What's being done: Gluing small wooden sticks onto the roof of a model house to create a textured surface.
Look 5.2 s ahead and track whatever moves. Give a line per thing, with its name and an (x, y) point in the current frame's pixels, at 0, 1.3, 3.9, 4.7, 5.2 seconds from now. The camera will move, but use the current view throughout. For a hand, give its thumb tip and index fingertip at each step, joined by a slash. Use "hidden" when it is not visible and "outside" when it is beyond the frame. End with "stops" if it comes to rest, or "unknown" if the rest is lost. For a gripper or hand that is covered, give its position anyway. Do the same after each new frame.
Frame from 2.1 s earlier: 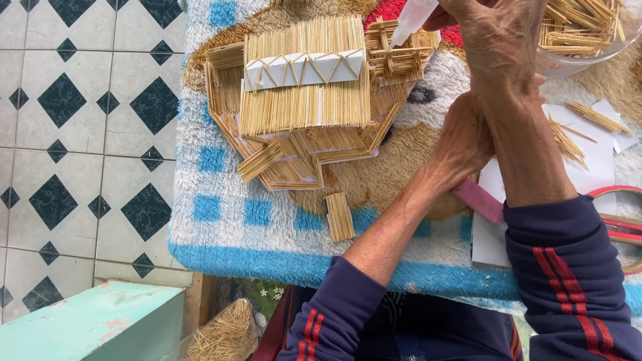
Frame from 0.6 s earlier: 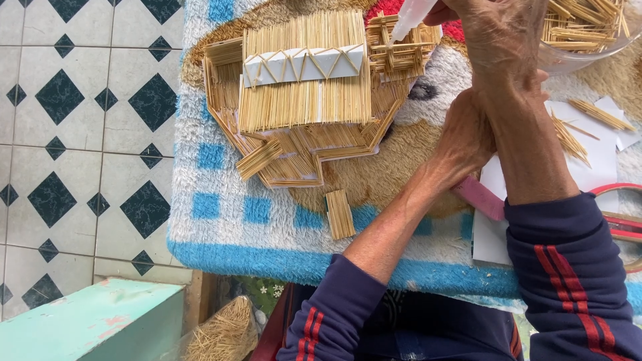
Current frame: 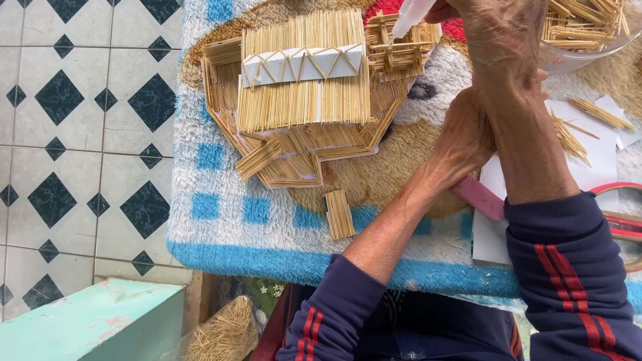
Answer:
small translucent glue bottle: (413, 13) (413, 12) hidden outside outside
left hand: (504, 108)/(497, 123) (513, 105)/(520, 104) (547, 93)/(557, 75) (551, 95)/(559, 77) (552, 95)/(562, 80)

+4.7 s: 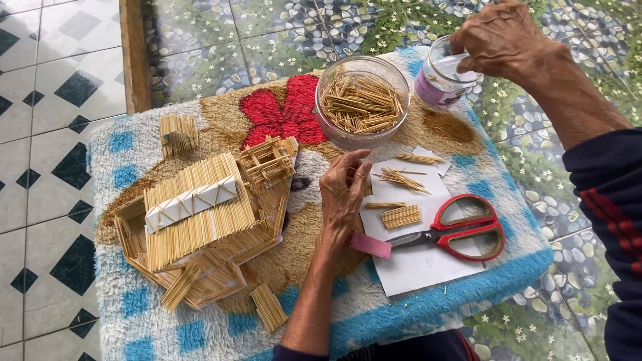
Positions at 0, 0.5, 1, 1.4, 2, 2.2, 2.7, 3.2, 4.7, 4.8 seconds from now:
left hand: (368, 165)/(367, 152) (368, 164)/(370, 154) (373, 163)/(372, 153) (369, 166)/(367, 168) (364, 161)/(366, 164) (365, 161)/(367, 165) (363, 162)/(365, 165) (364, 163)/(363, 165) (365, 160)/(367, 161) (365, 160)/(367, 161)
right hand: (460, 70)/(459, 54) (455, 70)/(464, 66) (445, 66)/(460, 69) (417, 122)/(423, 119) (422, 169)/(423, 169) (415, 190)/(414, 185) (398, 203)/(395, 198) (377, 186)/(372, 182) (381, 88)/(381, 92) (379, 90)/(382, 94)

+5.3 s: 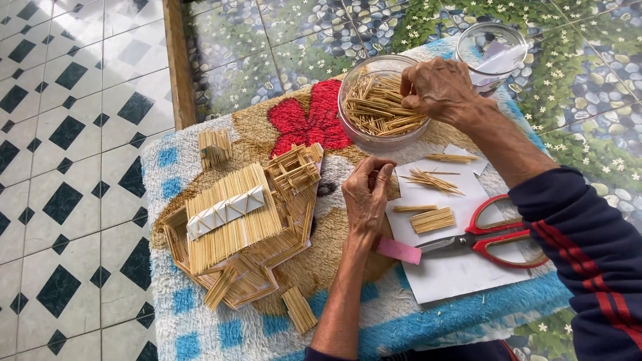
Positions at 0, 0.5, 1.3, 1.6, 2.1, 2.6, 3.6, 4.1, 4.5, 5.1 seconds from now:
narrow strip of wooden sticks: hidden hidden hidden hidden (374, 81) (375, 105) (378, 162) (368, 162) (370, 165) (343, 142)
left hand: (390, 165)/(393, 165) (389, 165)/(393, 166) (388, 165)/(394, 166) (388, 166)/(392, 166) (390, 165)/(392, 167) (374, 163)/(377, 154) (359, 161)/(363, 160) (371, 165)/(374, 157) (371, 168)/(374, 159) (356, 165)/(367, 153)
right hand: (409, 97)/(410, 97) (412, 77)/(407, 76) (398, 79)/(398, 85) (395, 79)/(395, 82) (384, 86)/(385, 86) (390, 119)/(389, 119) (395, 160)/(387, 155) (385, 180)/(378, 167) (383, 188)/(359, 149) (356, 170)/(334, 123)

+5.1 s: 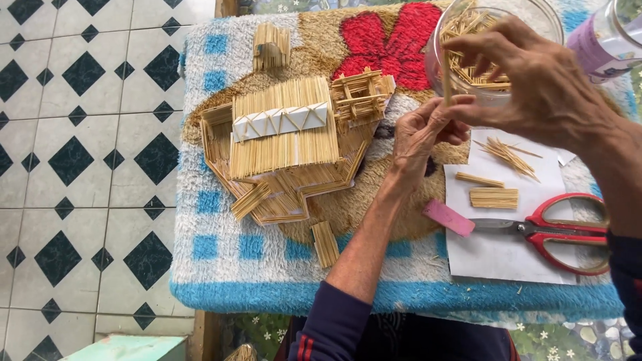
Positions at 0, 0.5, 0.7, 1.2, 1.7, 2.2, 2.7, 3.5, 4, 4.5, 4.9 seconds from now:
narrow strip of wooden sticks: (446, 76) (350, 86) (345, 87) stops
small bundle of wooden sticks: hidden hidden hidden hidden hidden hidden hidden hidden hidden (474, 36) (459, 101)
left hand: (449, 109)/(464, 99) (457, 119)/(464, 132) (456, 123)/(461, 136) (454, 123)/(462, 137) (455, 127)/(462, 141) (452, 126)/(460, 140) (452, 126)/(458, 140) (465, 122)/(478, 115) (472, 121)/(483, 113) (467, 117)/(475, 108) (458, 110)/(458, 102)
right hand: (452, 114)/(449, 47) (357, 117)/(345, 64) (351, 113)/(337, 65) (349, 114)/(337, 65) (349, 114)/(338, 67) (348, 114)/(338, 66) (349, 114)/(339, 64) (472, 28)/(468, 15) (491, 58)/(495, 60) (500, 54)/(501, 51) (485, 110)/(487, 108)

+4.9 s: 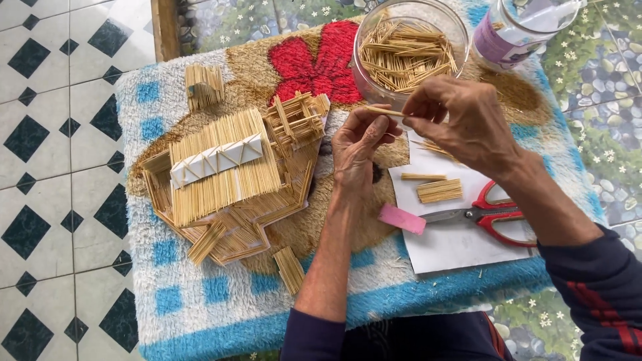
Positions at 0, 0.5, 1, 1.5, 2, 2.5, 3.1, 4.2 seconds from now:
small bundle of wooden sticks: (385, 111) (381, 115) (402, 119) (396, 117) (397, 117) (396, 113) (400, 120) (379, 114)
left hand: (385, 120)/(385, 112) (385, 119)/(386, 106) (396, 125)/(395, 115) (400, 124)/(398, 118) (398, 125)/(397, 122) (400, 121)/(394, 122) (403, 123)/(400, 121) (376, 117)/(375, 106)
right hand: (411, 116)/(410, 114) (402, 127)/(406, 117) (401, 109)/(397, 105) (400, 109)/(400, 110) (401, 112)/(401, 110) (400, 107)/(399, 106) (405, 113)/(405, 113) (395, 125)/(400, 114)

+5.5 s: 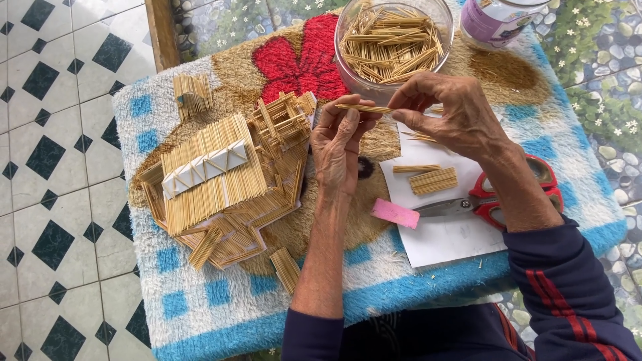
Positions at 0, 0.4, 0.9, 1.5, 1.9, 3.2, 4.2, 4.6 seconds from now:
small bundle of wooden sticks: (362, 107) (363, 108) (358, 107) (355, 109) (356, 109) (363, 109) (381, 108) (386, 112)
left hand: (354, 110)/(356, 95) (356, 114)/(350, 113) (357, 112)/(350, 110) (356, 110)/(351, 110) (356, 109)/(350, 107) (367, 115)/(367, 107) (382, 118)/(384, 108) (382, 116)/(388, 108)
right hand: (389, 117)/(390, 106) (392, 111)/(395, 110) (388, 114)/(386, 111) (389, 112)/(383, 112) (389, 113)/(386, 112) (381, 114)/(385, 108) (387, 102)/(386, 100) (392, 104)/(388, 102)

